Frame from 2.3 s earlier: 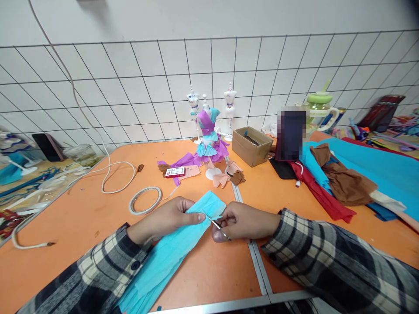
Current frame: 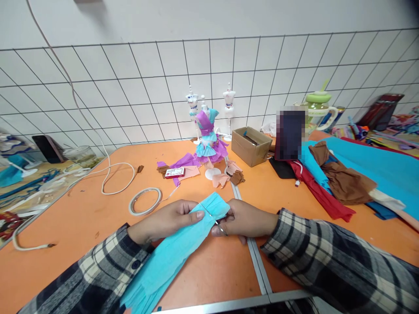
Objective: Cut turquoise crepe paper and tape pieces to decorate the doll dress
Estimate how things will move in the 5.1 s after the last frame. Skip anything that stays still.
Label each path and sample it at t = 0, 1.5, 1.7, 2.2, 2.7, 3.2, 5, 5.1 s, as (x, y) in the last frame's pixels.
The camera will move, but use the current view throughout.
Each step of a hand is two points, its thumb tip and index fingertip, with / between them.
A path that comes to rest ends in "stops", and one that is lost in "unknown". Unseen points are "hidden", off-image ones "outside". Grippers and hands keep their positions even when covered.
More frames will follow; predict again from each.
long turquoise crepe paper strip: (169, 254) (172, 259) (168, 260) (163, 225) (158, 228) (163, 236) (330, 153) (327, 156)
small turquoise crepe paper piece: hidden (219, 210) (219, 202) (194, 185) (194, 185) hidden (195, 188) (197, 186)
small metal scissors: (217, 222) (215, 224) (213, 211) (208, 192) (207, 197) stops
left hand: (206, 216)/(208, 228) (212, 220)/(213, 238) (209, 215)/(209, 230) (169, 178)/(177, 184) (182, 197)/(183, 196) (190, 208)/(194, 203) (193, 181)/(187, 176) (193, 184)/(189, 184)
right hand: (211, 237)/(220, 232) (215, 244)/(223, 238) (216, 227)/(216, 222) (216, 212)/(217, 204) (209, 207)/(207, 194) (202, 205)/(194, 199) (337, 161)/(345, 158) (331, 161)/(343, 156)

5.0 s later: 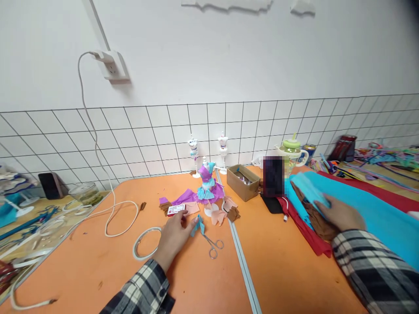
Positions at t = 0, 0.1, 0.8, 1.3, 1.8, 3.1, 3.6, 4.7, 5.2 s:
long turquoise crepe paper strip: (310, 191) (308, 193) (318, 198) stops
small turquoise crepe paper piece: (198, 226) (200, 224) (189, 223) (187, 218) (200, 227) (203, 246) (204, 250) (193, 237) (197, 242)
small metal scissors: (211, 243) (211, 243) (201, 241) (206, 238) (220, 236) hidden hidden (220, 245) (221, 252)
left hand: (196, 220)/(190, 213) (196, 223)/(192, 222) (188, 222)/(192, 221) (185, 220)/(186, 222) (196, 234)/(195, 214) (202, 234)/(207, 243) (204, 246)/(208, 244) (196, 229)/(196, 233) (202, 238)/(202, 237)
right hand: (317, 198)/(324, 194) (312, 197)/(322, 192) (207, 252)/(206, 251) (215, 244)/(210, 241) (214, 237)/(211, 220) (209, 240)/(210, 241) (213, 232)/(214, 235) (234, 247)/(229, 251) (221, 268)/(220, 261)

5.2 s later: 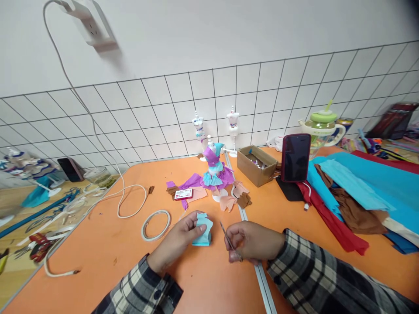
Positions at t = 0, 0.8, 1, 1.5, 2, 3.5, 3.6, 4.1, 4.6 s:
small turquoise crepe paper piece: (202, 230) (206, 244) (206, 246) (207, 246) (205, 243) (207, 234) stops
small metal scissors: (229, 241) (236, 262) (235, 260) (233, 255) (230, 248) stops
left hand: (208, 226)/(208, 225) (214, 239)/(220, 223) (214, 240)/(220, 225) (215, 240)/(221, 223) (209, 232)/(210, 240) (214, 235)/(211, 238) (214, 235)/(211, 237) (216, 234)/(212, 236) (216, 232)/(212, 235)
right hand: (229, 258)/(228, 250) (229, 277)/(235, 275) (227, 275)/(234, 276) (227, 269)/(237, 274) (228, 267)/(233, 270) (223, 268)/(233, 267) (223, 268)/(233, 267) (223, 266)/(233, 265) (223, 263)/(232, 264)

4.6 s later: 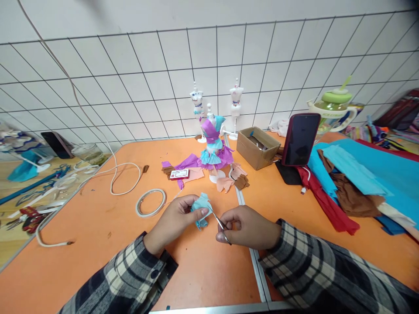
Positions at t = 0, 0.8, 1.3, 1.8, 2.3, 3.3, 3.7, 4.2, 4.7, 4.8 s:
right hand: (216, 239)/(224, 240) (215, 241)/(223, 240) (216, 244)/(223, 244) (216, 243)/(225, 244) (217, 243)/(225, 243) (216, 241)/(214, 240) (215, 242)/(219, 240) (215, 240)/(222, 241) (214, 241)/(218, 240) (214, 240)/(216, 239)

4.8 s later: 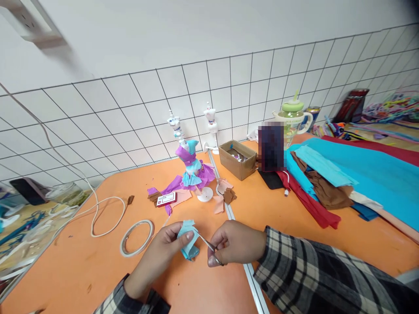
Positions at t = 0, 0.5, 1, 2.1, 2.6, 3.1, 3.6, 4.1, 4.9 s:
small turquoise crepe paper piece: (189, 239) (191, 243) (187, 245) (193, 242) (193, 245) (195, 248) (193, 245) (192, 256) (195, 270)
small metal scissors: (209, 246) (212, 252) (213, 254) (216, 222) (214, 253) (212, 253) (210, 249) (210, 262) (210, 269)
left hand: (197, 234)/(193, 243) (200, 235)/(197, 247) (198, 233)/(191, 246) (201, 234)/(197, 245) (201, 236)/(196, 249) (201, 236)/(199, 251) (200, 233)/(199, 239) (199, 245)/(193, 251) (204, 261)/(195, 266)
right hand: (207, 269)/(211, 266) (207, 272)/(213, 267) (208, 274)/(212, 269) (206, 239)/(213, 234) (207, 274)/(210, 267) (205, 271)/(211, 269) (204, 266)/(210, 268) (204, 286)/(204, 282) (208, 294)/(206, 296)

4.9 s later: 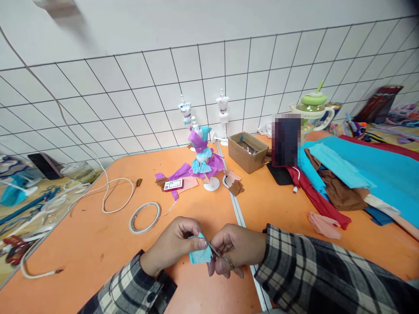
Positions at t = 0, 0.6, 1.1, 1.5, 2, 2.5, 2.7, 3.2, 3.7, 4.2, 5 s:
small turquoise crepe paper piece: (200, 251) (199, 250) (194, 226) (199, 230) (203, 249) (201, 241) (204, 248) (189, 256) (188, 249) (187, 242) (198, 221)
small metal scissors: (215, 252) (214, 248) (226, 214) (222, 222) (191, 204) stops
pink crepe paper scrap: (324, 226) (324, 226) (324, 226) (324, 226) (324, 226) (324, 226) (299, 226) (167, 198) (178, 185) stops
left hand: (209, 244)/(199, 248) (210, 243)/(197, 247) (199, 212)/(202, 215) (205, 220)/(207, 224) (210, 236)/(218, 221) (208, 222)/(212, 214) (215, 231)/(218, 225) (199, 243)/(208, 245) (196, 233)/(206, 232) (196, 220)/(200, 205) (196, 221)/(202, 208)
right hand: (214, 273)/(209, 275) (212, 267)/(204, 272) (225, 224)/(229, 219) (222, 224)/(219, 208) (238, 216)/(228, 217) unknown

